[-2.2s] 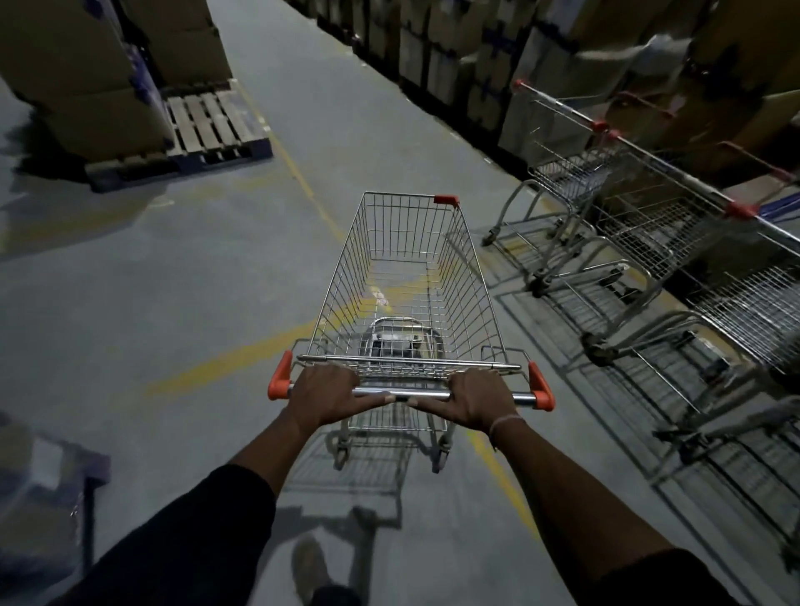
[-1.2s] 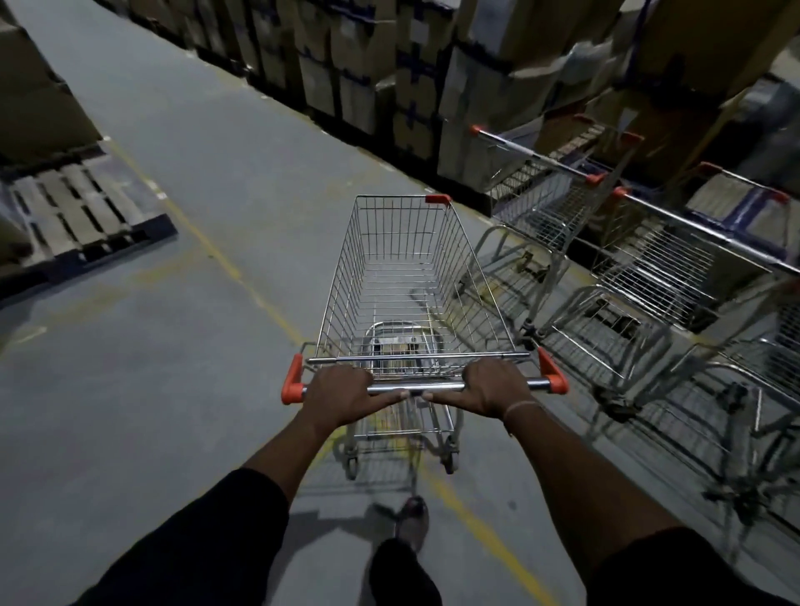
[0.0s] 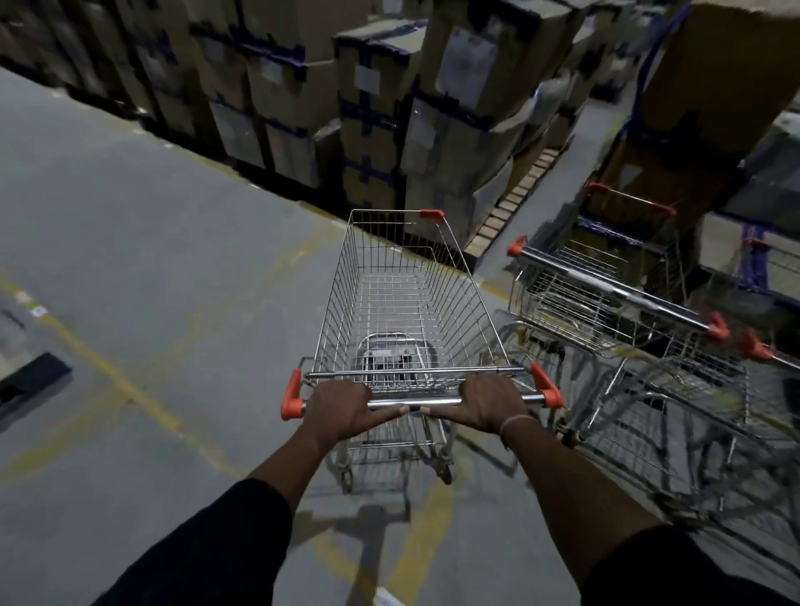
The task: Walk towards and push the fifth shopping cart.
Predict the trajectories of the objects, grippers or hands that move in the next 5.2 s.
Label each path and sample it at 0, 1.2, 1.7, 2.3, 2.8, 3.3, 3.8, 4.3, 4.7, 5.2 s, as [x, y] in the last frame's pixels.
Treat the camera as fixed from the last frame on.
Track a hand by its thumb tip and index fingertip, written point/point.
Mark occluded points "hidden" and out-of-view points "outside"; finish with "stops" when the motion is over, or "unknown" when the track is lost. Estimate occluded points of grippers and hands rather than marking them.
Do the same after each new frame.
wire shopping cart with red handle ends: [402, 319] [437, 224] [463, 212] [468, 211] [464, 214] [467, 212] stops
left hand: [407, 411]/[353, 414] [392, 224]/[371, 232] [416, 201]/[392, 205] [419, 199]/[395, 203] [415, 195]/[403, 205] [401, 204]/[400, 198] [453, 221]/[456, 224] [489, 248]/[505, 236] [522, 272]/[532, 265] [658, 320]/[660, 304]
right hand: [423, 414]/[475, 412] [399, 222]/[435, 254] [422, 205]/[451, 233] [428, 204]/[456, 227] [427, 204]/[456, 234] [452, 215]/[470, 225] [495, 240]/[520, 235] [502, 250]/[525, 231] [551, 287]/[581, 264] [704, 337]/[753, 327]

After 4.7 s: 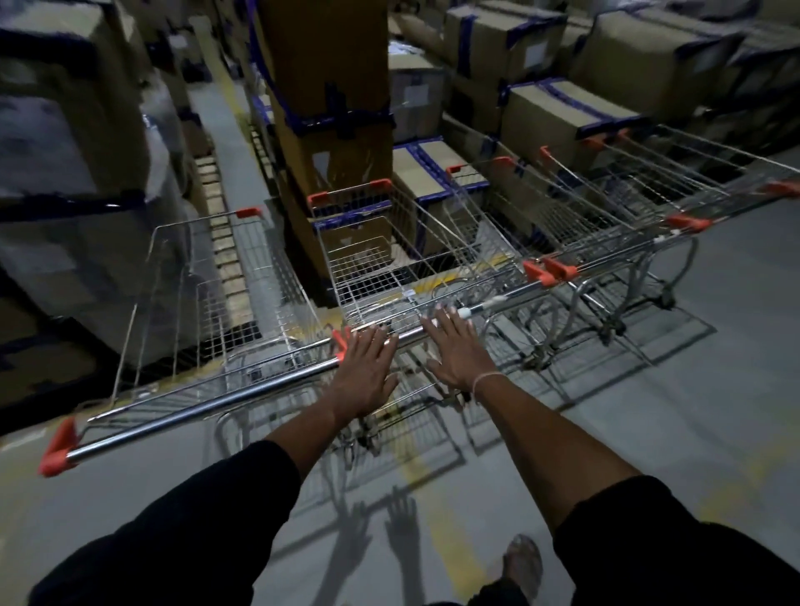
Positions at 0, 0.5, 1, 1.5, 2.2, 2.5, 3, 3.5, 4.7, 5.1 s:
left hand: [400, 378]/[388, 351] [524, 315]/[500, 292] [559, 286]/[537, 262] [557, 278]/[537, 258] [570, 286]/[543, 264] [611, 281]/[589, 264] [693, 251]/[680, 234] [710, 224]/[686, 216] [755, 230]/[749, 213] outside/[794, 186]
right hand: [425, 357]/[426, 312] [543, 293]/[554, 260] [550, 289]/[548, 274] [545, 283]/[544, 274] [542, 290]/[540, 274] [581, 284]/[575, 253] [677, 253]/[675, 223] [685, 236]/[679, 231] [765, 227]/[756, 198] [795, 195]/[791, 179]

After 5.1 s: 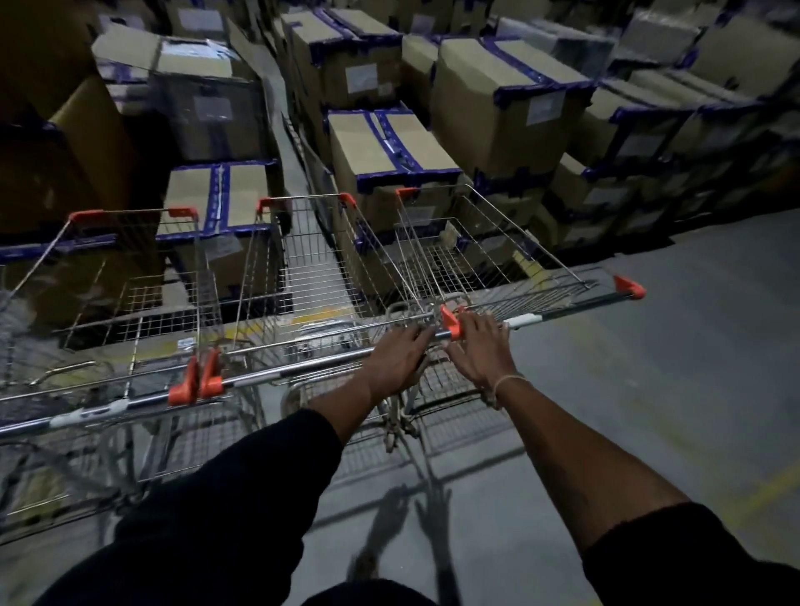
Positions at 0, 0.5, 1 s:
left hand: [429, 359]/[434, 329] [470, 336]/[465, 310] [472, 351]/[457, 318]
right hand: [446, 340]/[462, 310] [460, 329]/[460, 305] [463, 336]/[461, 304]

